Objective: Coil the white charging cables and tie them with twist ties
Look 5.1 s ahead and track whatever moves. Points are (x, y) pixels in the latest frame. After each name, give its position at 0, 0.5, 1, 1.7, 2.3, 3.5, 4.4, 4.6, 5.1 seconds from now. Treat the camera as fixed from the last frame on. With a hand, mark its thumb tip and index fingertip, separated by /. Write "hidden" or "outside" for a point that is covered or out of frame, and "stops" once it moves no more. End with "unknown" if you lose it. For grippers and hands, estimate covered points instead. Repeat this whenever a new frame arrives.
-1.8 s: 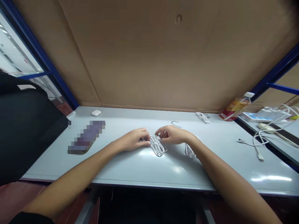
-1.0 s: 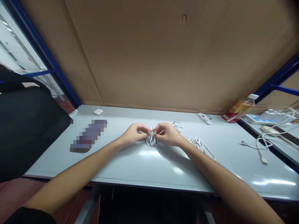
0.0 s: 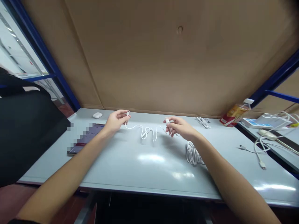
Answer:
white charging cable: (148, 133) (147, 134) (151, 137) (149, 138) (148, 138) (153, 143) (149, 129) (148, 129) (150, 139)
black twist tie: (174, 134) (174, 134) (174, 134) (174, 134) (174, 134) (174, 134) (173, 132) (169, 131) (151, 130)
left hand: (131, 117)/(129, 113) (128, 121)/(130, 116) (138, 124)/(136, 122) (149, 139)/(149, 135) (151, 141)/(150, 139) (153, 145)/(146, 148) (148, 132)/(145, 139) (148, 132)/(148, 137) (151, 141)/(146, 147)
right hand: (167, 126)/(165, 123) (169, 135)/(167, 134) (164, 140)/(164, 139) (148, 147)/(146, 136) (149, 139)/(150, 143) (145, 141)/(150, 141) (177, 135)/(179, 135) (174, 134)/(173, 136) (157, 133)/(155, 137)

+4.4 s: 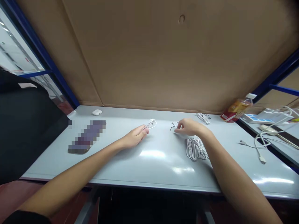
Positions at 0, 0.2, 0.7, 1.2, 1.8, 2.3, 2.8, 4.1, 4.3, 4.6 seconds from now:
white charging cable: (149, 126) (148, 126) (151, 136) (150, 129) (150, 130) (152, 131) (153, 130) (141, 143) (141, 142) (150, 127)
black twist tie: (174, 128) (169, 127) (152, 126) (149, 134) (146, 134) (147, 133) hidden (141, 140) (145, 135) (150, 128)
left hand: (148, 129)/(146, 136) (148, 128)/(148, 133) (151, 138)/(147, 143) (148, 128)/(148, 137) (150, 126)/(149, 134) (150, 128)/(147, 131) (152, 129)/(151, 132) (150, 129)/(140, 141) (151, 132)/(147, 135) (149, 130)/(150, 139)
right hand: (177, 131)/(179, 131) (174, 131)/(174, 133) (157, 129)/(155, 133) (153, 136)/(155, 142) (147, 140)/(146, 126) (149, 136)/(152, 137) (149, 134)/(150, 136) (146, 141)/(144, 145) (147, 138)/(144, 141) (154, 126)/(153, 129)

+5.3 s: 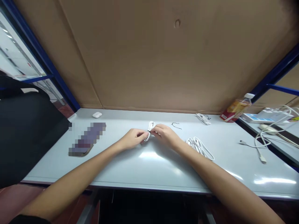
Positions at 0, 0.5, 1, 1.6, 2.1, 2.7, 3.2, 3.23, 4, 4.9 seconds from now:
white charging cable: (149, 131) (147, 137) (136, 128) (137, 129) (138, 127) stops
white charging cable: (192, 145) (192, 145) (192, 145) (192, 145) (158, 146) (155, 150) (150, 152) (149, 151) (152, 146) (146, 143)
black twist tie: (149, 131) (144, 129) (139, 128) hidden hidden (139, 127) stops
left hand: (149, 134)/(143, 142) (150, 144)/(148, 139) (141, 131)/(141, 128) (144, 131)/(145, 129) (144, 133)/(146, 132) (152, 149)/(156, 141) (152, 147)/(152, 148) (151, 147)/(152, 148) (148, 142)/(148, 142) (151, 135)/(148, 133)
right hand: (153, 132)/(150, 135) (151, 139)/(147, 141) (181, 135)/(177, 129) (190, 142)/(176, 130) (159, 137)/(156, 134) (160, 146)/(158, 144) (158, 148)/(157, 142) (158, 148)/(156, 141) (162, 135)/(157, 129) (152, 138)/(152, 134)

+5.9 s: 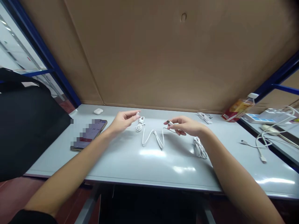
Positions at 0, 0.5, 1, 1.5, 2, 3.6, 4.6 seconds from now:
black twist tie: (179, 125) (179, 125) (179, 125) (179, 125) (179, 125) (159, 119) hidden
left hand: (140, 116)/(141, 112) (136, 117)/(136, 112) (149, 132)/(151, 132) (152, 135)/(153, 138) (154, 133)/(152, 132) unknown
right hand: (169, 128)/(166, 129) (175, 128)/(169, 125) (167, 133)/(168, 130) (155, 135)/(158, 128) (153, 129)/(158, 138) (164, 123)/(165, 127) (151, 142)/(146, 125)

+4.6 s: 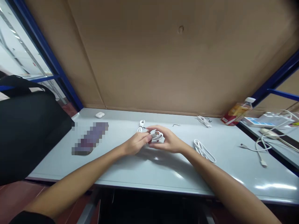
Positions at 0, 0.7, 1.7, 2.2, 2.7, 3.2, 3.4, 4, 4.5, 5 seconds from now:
white charging cable: (156, 136) (154, 133) (153, 131) (152, 128) stops
left hand: (151, 136)/(146, 145) (151, 132)/(149, 129) (152, 133)/(152, 142) (150, 127)/(150, 134) (151, 129)/(152, 133) (152, 132)/(154, 135) (152, 132)/(154, 137) (152, 133)/(149, 140) (152, 131)/(152, 137) (151, 131)/(153, 136)
right hand: (151, 145)/(147, 129) (149, 138)/(151, 137) (153, 133)/(152, 128) (151, 132)/(152, 139) (151, 134)/(152, 137) (153, 135)/(154, 139) (153, 135)/(154, 139) (155, 137)/(153, 141) (151, 136)/(150, 139) (153, 133)/(154, 137)

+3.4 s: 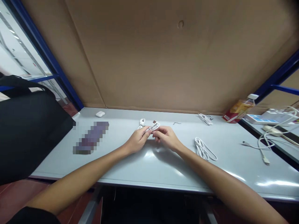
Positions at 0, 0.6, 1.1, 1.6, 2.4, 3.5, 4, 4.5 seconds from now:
white charging cable: (153, 128) (152, 128) (152, 127) (151, 127) (152, 127) (148, 133) (147, 130) (150, 133)
left hand: (152, 130)/(154, 135) (152, 132)/(149, 138) (152, 129)/(151, 136) (151, 129)/(153, 134) (152, 130)/(155, 133) (152, 131)/(151, 131) (147, 130)/(149, 138) (152, 139)/(149, 137)

